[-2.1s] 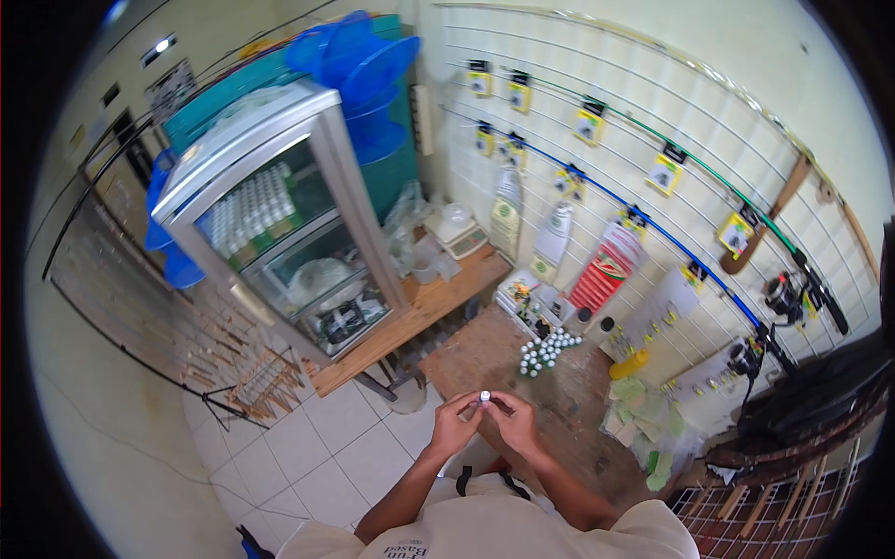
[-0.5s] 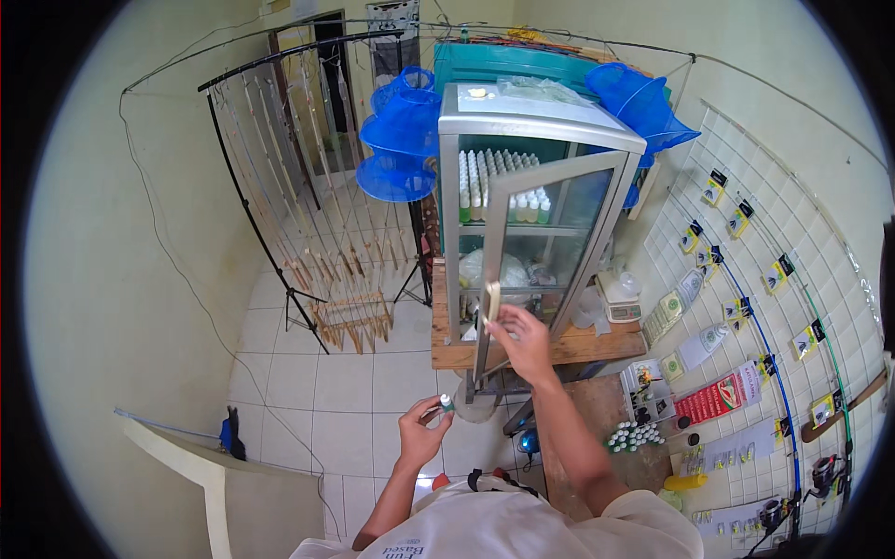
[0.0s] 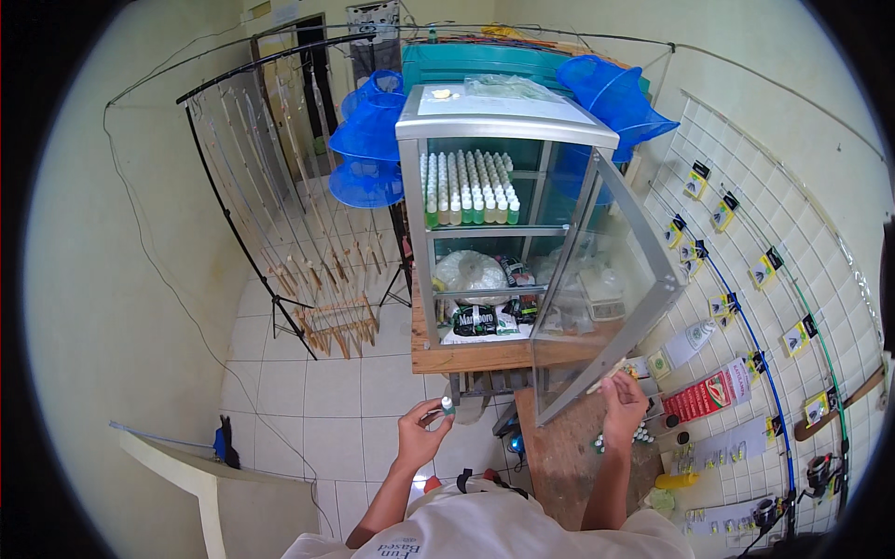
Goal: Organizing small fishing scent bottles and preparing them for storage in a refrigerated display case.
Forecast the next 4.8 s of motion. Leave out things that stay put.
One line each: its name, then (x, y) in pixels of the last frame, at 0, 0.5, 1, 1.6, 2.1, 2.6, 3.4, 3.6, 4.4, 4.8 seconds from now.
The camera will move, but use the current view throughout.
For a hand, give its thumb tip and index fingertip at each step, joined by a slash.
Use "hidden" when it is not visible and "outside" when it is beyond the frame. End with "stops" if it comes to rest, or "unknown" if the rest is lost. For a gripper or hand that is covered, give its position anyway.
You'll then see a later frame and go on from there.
aluminium-framed glass display case door: (598, 286) (620, 289) (630, 283) stops
small green scent bottle with white cap: (447, 405) (455, 409) (449, 412) (447, 404) (538, 256) (528, 173) (514, 185) (513, 184) hidden hidden
left hand: (452, 418)/(447, 403) (458, 421)/(454, 405) (449, 424)/(441, 403) (445, 414)/(436, 395) (424, 316)/(412, 286) (426, 285)/(405, 257) (423, 286)/(404, 262) (423, 286)/(404, 263) (437, 345)/(417, 305) (448, 393)/(430, 350)
right hand: (601, 382)/(607, 371) (631, 375)/(636, 369) (489, 427)/(493, 417) (444, 410)/(451, 394) (531, 262)/(538, 250) (527, 176)/(534, 171) (520, 185)/(517, 180) (524, 184)/(519, 182) (546, 276)/(545, 271) (636, 386)/(627, 382)

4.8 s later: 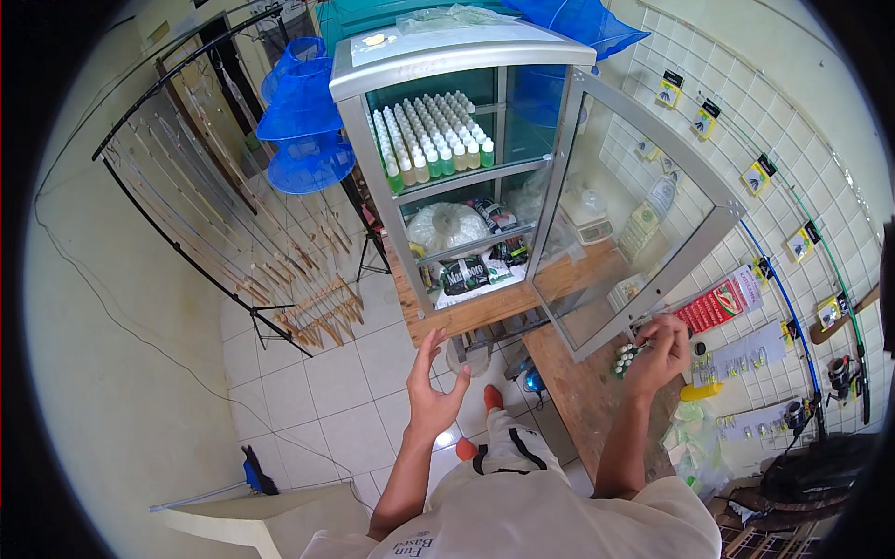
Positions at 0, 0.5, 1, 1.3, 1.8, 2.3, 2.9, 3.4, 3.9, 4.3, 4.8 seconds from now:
aluminium-framed glass display case door: (629, 217) (623, 219) (597, 223) (558, 224) (505, 199) (480, 183) (473, 197) stops
left hand: (466, 369)/(433, 328) (469, 387)/(438, 343) (491, 368)/(476, 332) (497, 362)/(494, 341) (454, 320)/(448, 302) (430, 293)/(417, 268) (433, 317)/(414, 289) (463, 388)/(461, 378) (510, 412)/(511, 402) (584, 421)/(588, 411) (636, 429)/(638, 420)
right hand: (661, 318)/(650, 316) (672, 311)/(662, 292) (631, 325)/(616, 305) (568, 328)/(545, 323) (486, 309)/(473, 301) (445, 286)/(431, 264) (461, 320)/(449, 306) (499, 389)/(488, 382) (565, 419)/(557, 412) (613, 429)/(606, 422) (642, 439)/(638, 431)

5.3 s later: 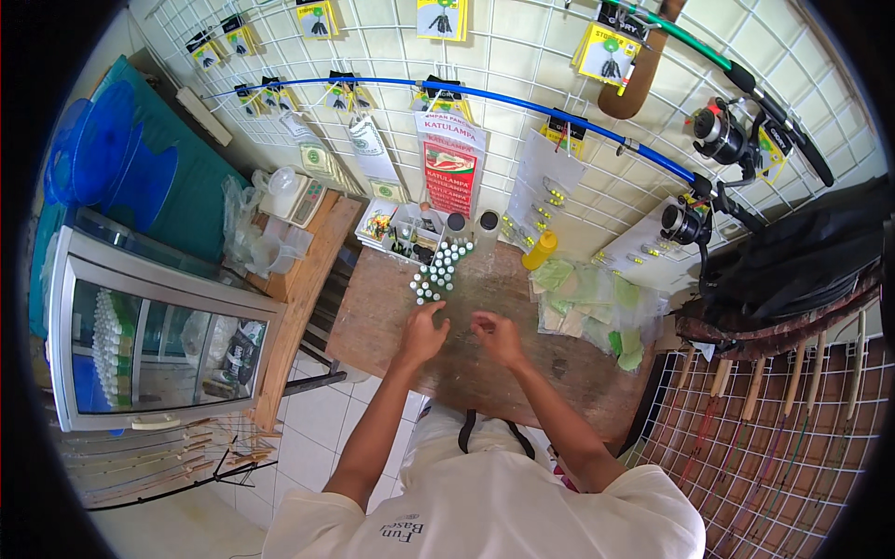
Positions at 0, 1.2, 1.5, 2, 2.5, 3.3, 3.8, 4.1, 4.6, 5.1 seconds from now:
aluminium-framed glass display case door: (168, 349) (168, 349) (168, 349) (168, 349) (168, 349) (168, 349) (160, 333) (163, 348) (191, 296) (212, 255)
small green scent bottle with white cap: hidden (458, 297) (464, 316) (443, 362) (367, 394) (257, 453) (243, 463) (237, 463) (252, 441) (254, 442)
left hand: (446, 322)/(442, 308) (450, 306)/(455, 287) (452, 325)/(456, 308) (444, 378)/(442, 359) (380, 405)/(368, 385) (267, 460)/(252, 447) (254, 467)/(240, 459) (247, 467)/(234, 461) (262, 447)/(248, 438) (264, 448)/(249, 438)
right hand: (474, 327)/(474, 316) (457, 299)/(458, 286) (464, 320)/(468, 308) (447, 364)/(438, 351) (369, 398)/(361, 388) (209, 411)/(198, 390) (184, 414)/(173, 395) (213, 430)/(202, 411) (294, 375)/(285, 358) (318, 307)/(316, 299)

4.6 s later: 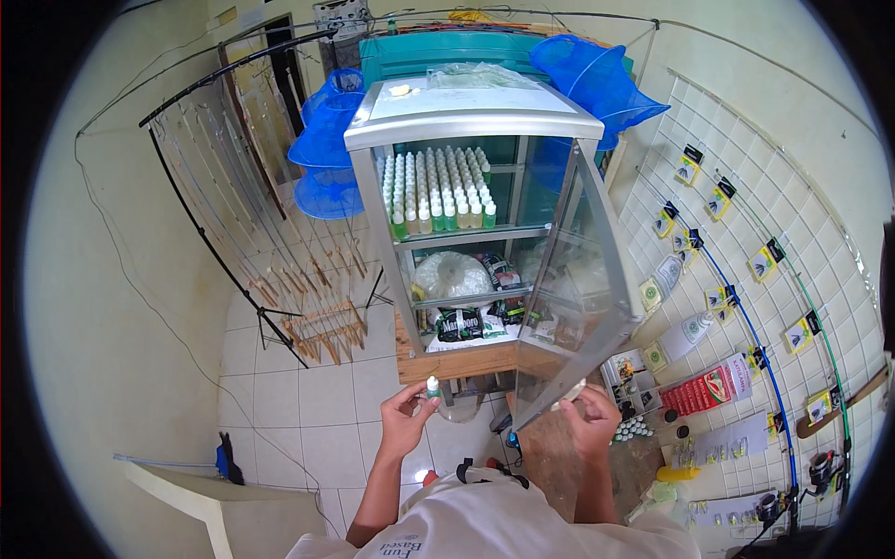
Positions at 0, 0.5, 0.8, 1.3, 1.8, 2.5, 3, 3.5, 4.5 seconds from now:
aluminium-framed glass display case door: (573, 286) (613, 291) (618, 287) (618, 287) (618, 287) (618, 287) (618, 287) (618, 287) (609, 297)
small green scent bottle with white cap: (434, 389) (435, 391) (434, 396) (445, 414) (472, 353) (506, 176) (493, 181) hidden hidden
left hand: (437, 401)/(432, 382) (438, 404)/(433, 383) (438, 409)/(433, 387) (446, 425)/(444, 405) (437, 386)/(428, 353) (405, 296)/(380, 264) (404, 299)/(380, 265) (403, 308)/(376, 271) (474, 427)/(475, 388)
right hand: (558, 405)/(570, 391) (618, 390)/(621, 385) (622, 408)/(619, 401) (451, 425)/(453, 403) (467, 363)/(473, 347) (505, 180)/(516, 174) (494, 184)/(498, 176) (520, 193)/(521, 177) (643, 398)/(636, 383)

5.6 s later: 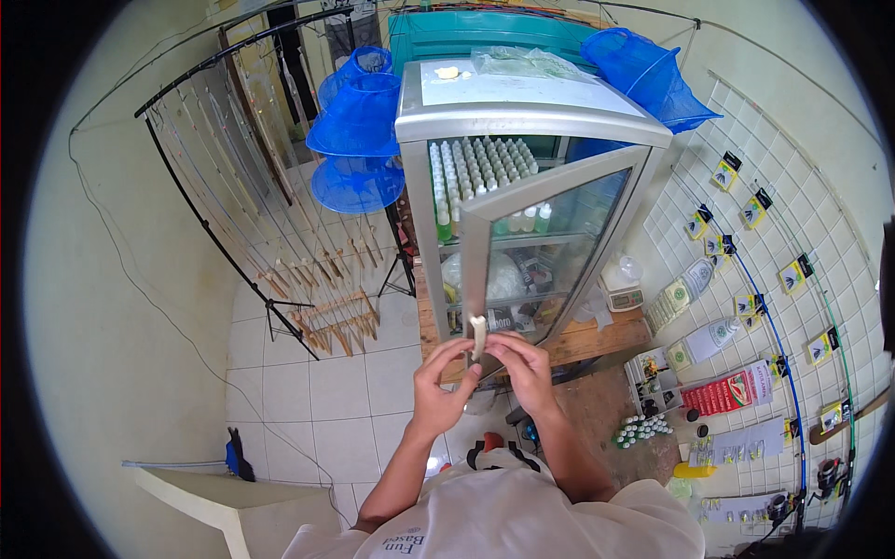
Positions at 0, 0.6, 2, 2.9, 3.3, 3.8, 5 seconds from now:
aluminium-framed glass display case door: (543, 252) (516, 253) stops
small green scent bottle with white cap: hidden hidden hidden (618, 440) (608, 446) (611, 460) (572, 452)
left hand: (479, 371)/(475, 347) (459, 357)/(444, 326) (577, 467)/(582, 452) (606, 458)/(608, 443) (599, 455)/(600, 443) (594, 464)/(598, 453) (565, 462)/(567, 447)
right hand: (501, 351)/(491, 343) (481, 352)/(469, 338) (600, 484)/(596, 477) (612, 460)/(618, 449) (603, 453)/(607, 442) (605, 463)/(610, 457) (570, 458)/(572, 448)

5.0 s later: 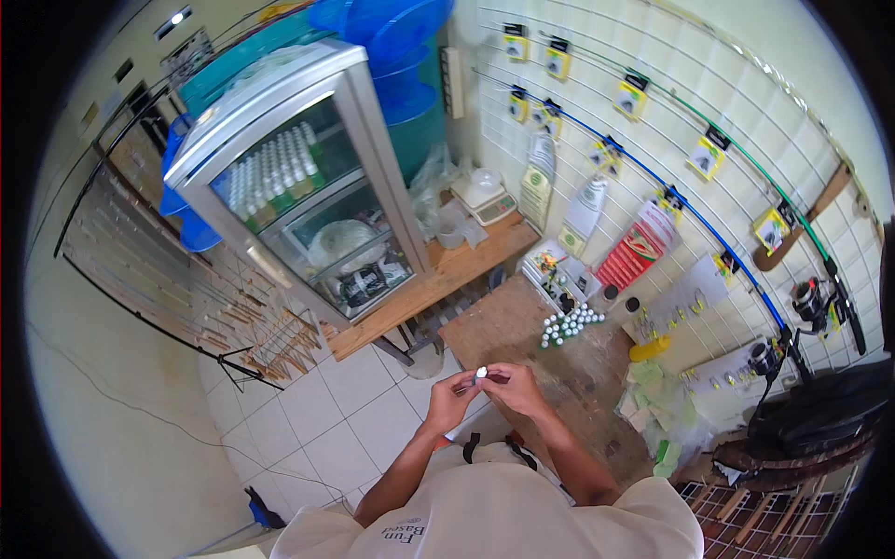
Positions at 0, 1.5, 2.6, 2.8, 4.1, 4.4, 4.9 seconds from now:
aluminium-framed glass display case door: (310, 210) (373, 223) (451, 180) stops
small green scent bottle with white cap: (480, 376) (360, 383) (358, 383) (357, 376) (337, 140) (336, 148) hidden
left hand: (481, 388)/(479, 373) (368, 393)/(359, 377) (368, 392)/(359, 377) (368, 388)/(358, 372) (283, 281)/(254, 264) stops
right hand: (480, 382)/(481, 373) (401, 319)/(399, 303) (480, 321)/(478, 310) (390, 367)/(385, 345) (334, 144)/(340, 136) (336, 151)/(341, 141) (355, 145)/(350, 133)

